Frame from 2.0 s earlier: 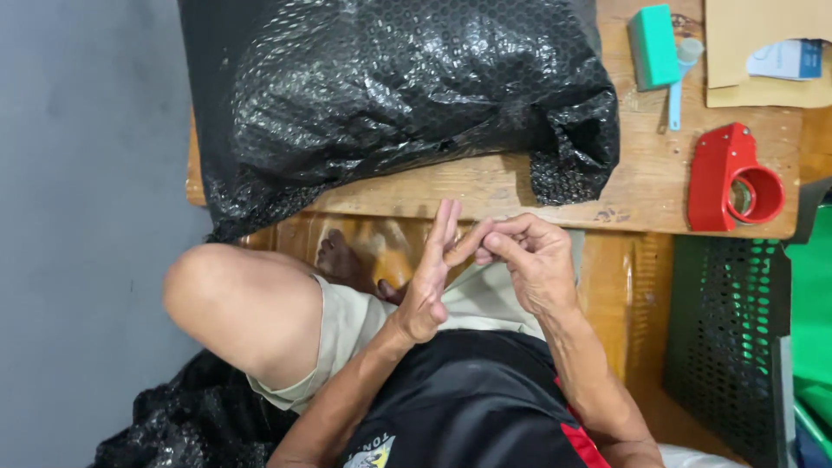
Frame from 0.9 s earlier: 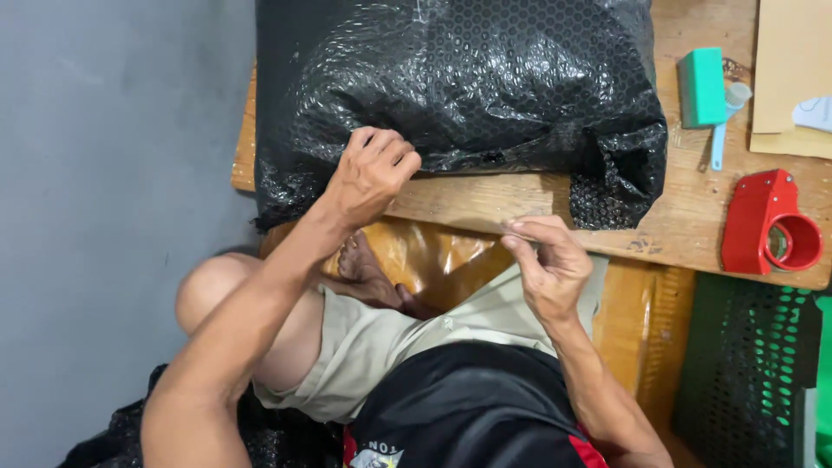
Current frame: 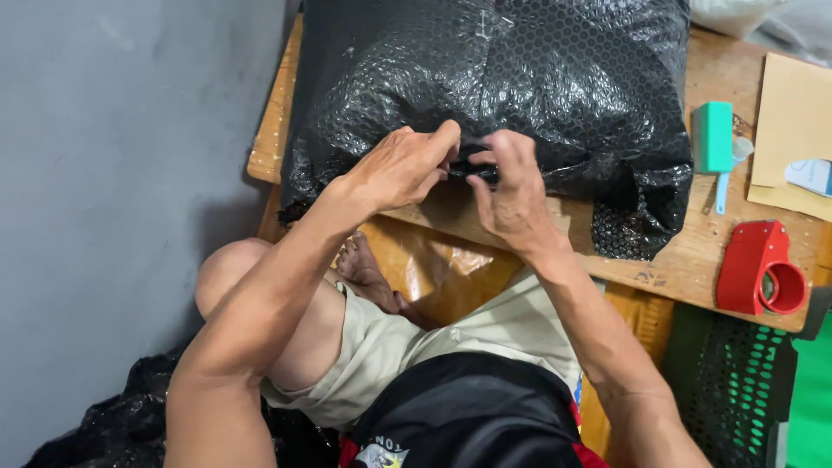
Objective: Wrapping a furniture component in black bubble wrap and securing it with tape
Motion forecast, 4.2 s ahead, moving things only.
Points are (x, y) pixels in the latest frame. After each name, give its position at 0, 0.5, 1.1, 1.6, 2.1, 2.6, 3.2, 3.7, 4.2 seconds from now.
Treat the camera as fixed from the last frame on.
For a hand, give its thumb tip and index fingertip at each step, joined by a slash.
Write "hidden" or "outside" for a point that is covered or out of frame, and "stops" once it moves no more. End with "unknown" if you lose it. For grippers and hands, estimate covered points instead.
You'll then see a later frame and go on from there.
black bubble-wrapped package: (489, 99) (490, 92) (491, 89) (490, 92) (485, 88) stops
piece of clear tape: (468, 161) (466, 153) (471, 146) (457, 161) (449, 157) (449, 151) hidden hidden hidden
left hand: (444, 175)/(448, 154) (443, 169)/(451, 144) (440, 155)/(434, 151) (437, 153)/(434, 153) (436, 153)/(434, 155) (438, 153)/(427, 134) (437, 145)/(425, 128) (440, 144)/(424, 129) (446, 132)/(426, 125)
right hand: (473, 173)/(489, 138) (478, 150)/(512, 102) (482, 139)/(552, 77) (473, 165)/(523, 107) (460, 158)/(509, 113) (442, 154)/(504, 105) (449, 142)/(503, 91) (470, 135)/(503, 94) (468, 145)/(504, 91)

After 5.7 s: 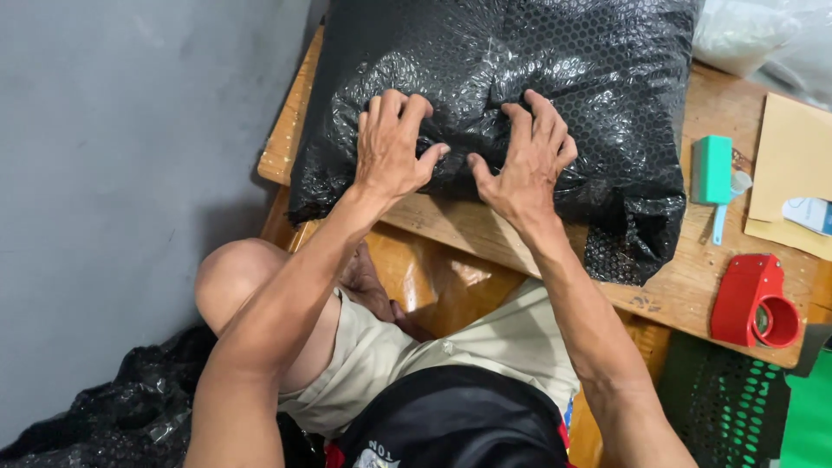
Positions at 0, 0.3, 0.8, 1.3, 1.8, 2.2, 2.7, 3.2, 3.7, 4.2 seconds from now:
black bubble-wrapped package: (494, 104) (500, 106) (516, 112) (540, 112) (540, 112) (534, 109) (535, 107) (527, 112) (544, 119) (544, 119)
red tape dispenser: (751, 303) (751, 303) (751, 303) (751, 303) (751, 303) (751, 303) (751, 303) (760, 292) (731, 337) (561, 305)
left hand: (447, 147)/(425, 116) (451, 145)/(426, 116) (477, 155)/(472, 142) (546, 192)/(528, 190) (544, 204)/(530, 190) (536, 184)/(532, 178) (540, 189)/(531, 185) (545, 188)/(530, 183) (570, 206)/(563, 186) (530, 224)/(558, 208)
right hand: (470, 152)/(508, 109) (471, 144)/(508, 109) (589, 162)/(602, 135) (633, 252)/(651, 242) (548, 198)/(555, 201) (554, 186)/(564, 191) (603, 188)/(619, 182) (735, 295)/(760, 312) (739, 353)/(729, 336) (574, 322)/(564, 313)

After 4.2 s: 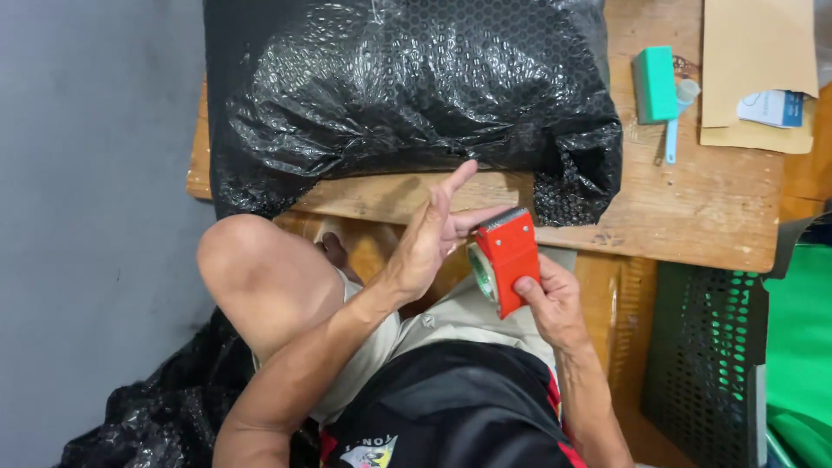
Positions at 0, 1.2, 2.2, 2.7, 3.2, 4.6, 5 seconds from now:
red tape dispenser: (506, 261) (486, 270) (483, 267) (492, 275) (523, 276) (718, 210) (718, 210)
piece of clear tape: hidden (472, 206) (489, 215) (503, 228) hidden (535, 229) (511, 258)
left hand: (432, 191)/(474, 164) (468, 201)/(446, 162) (480, 219)/(457, 165) (502, 247)/(513, 216) (565, 348)/(586, 332) (495, 336)/(508, 197) (517, 313)/(511, 219)
right hand: (517, 277)/(508, 269) (472, 310)/(491, 289) (468, 303)/(485, 289) (471, 305)/(486, 300) (517, 301)/(529, 293) (531, 235)/(536, 228) (523, 262)/(537, 258)

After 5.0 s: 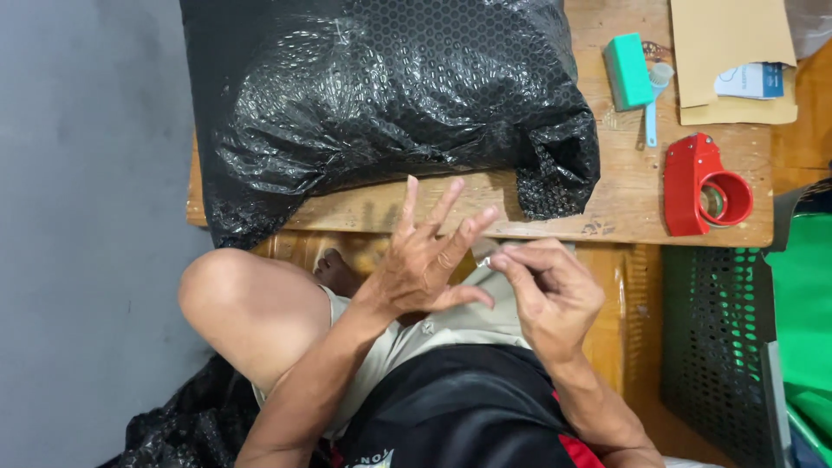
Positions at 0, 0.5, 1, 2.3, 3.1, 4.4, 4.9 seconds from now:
black bubble-wrapped package: (387, 91) (386, 94) (381, 95) (375, 87) stops
piece of clear tape: (485, 255) (515, 200) (438, 169) (421, 144) hidden hidden hidden
left hand: (495, 308)/(473, 216) (419, 164)/(417, 144) (416, 152)/(407, 145) (419, 141)/(405, 141) (414, 130)/(403, 118) (411, 151)/(405, 113) (419, 138)/(406, 112)
right hand: (497, 258)/(510, 252) (517, 200)/(527, 187) (448, 168)/(468, 138) (430, 139)/(453, 124) (429, 130)/(445, 111) (440, 158)/(448, 106) (437, 149)/(449, 108)

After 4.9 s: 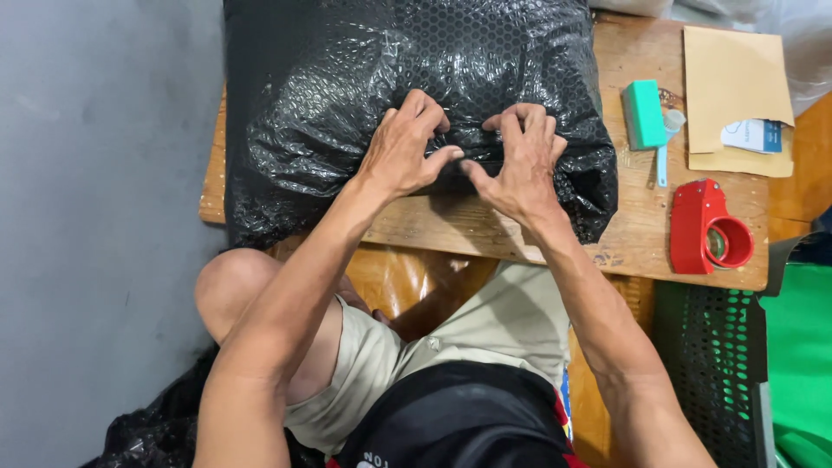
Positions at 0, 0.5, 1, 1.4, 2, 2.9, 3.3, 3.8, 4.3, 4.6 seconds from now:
black bubble-wrapped package: (413, 101) (415, 99) (415, 99) (416, 96) (442, 99) (439, 126) (440, 124) (433, 114) (428, 107) (426, 107)
left hand: (453, 154)/(444, 128) (452, 154)/(446, 126) (449, 152)/(446, 126) (420, 105)/(415, 90) (255, 86)/(263, 103) (345, 192)/(332, 184) (345, 192)/(333, 179) (346, 179)/(342, 181) (354, 192)/(355, 193) (353, 188)/(356, 189)
right hand: (470, 167)/(488, 129) (468, 160)/(492, 128) (467, 160)/(484, 132) (545, 130)/(552, 120) (629, 87)/(603, 91) (366, 211)/(354, 204) (369, 219)/(359, 215) (370, 213)/(366, 220) (361, 210)/(365, 219) (363, 209)/(359, 206)

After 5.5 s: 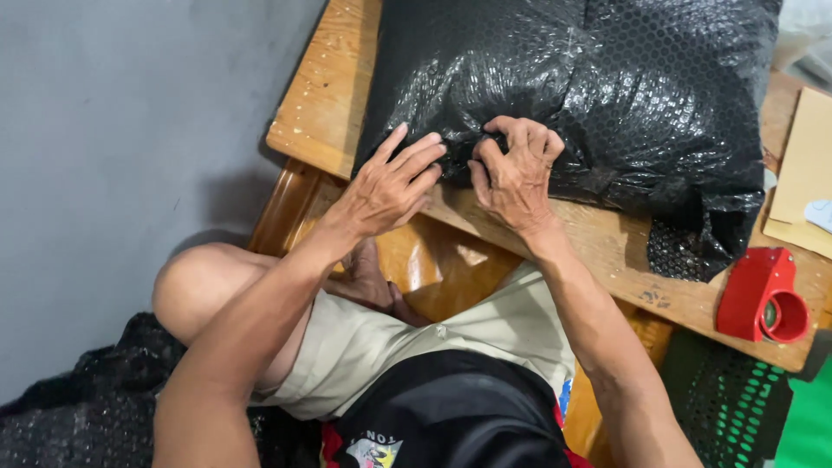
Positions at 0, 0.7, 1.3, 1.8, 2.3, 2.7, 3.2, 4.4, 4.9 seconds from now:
left hand: (436, 192)/(437, 174) (378, 178)/(350, 160) (373, 204)/(346, 157) (374, 188)/(348, 172) (376, 187)/(377, 180) (369, 179)/(367, 183) (353, 171)/(356, 188) (407, 167)/(416, 161) (406, 162)/(414, 160)
right hand: (470, 159)/(485, 159) (471, 161)/(483, 161) (470, 157)/(483, 161) (469, 160)/(482, 162) (425, 185)/(426, 185) (413, 172)/(435, 172) (413, 163)/(440, 163) (426, 154)/(432, 161) (459, 163)/(469, 156)

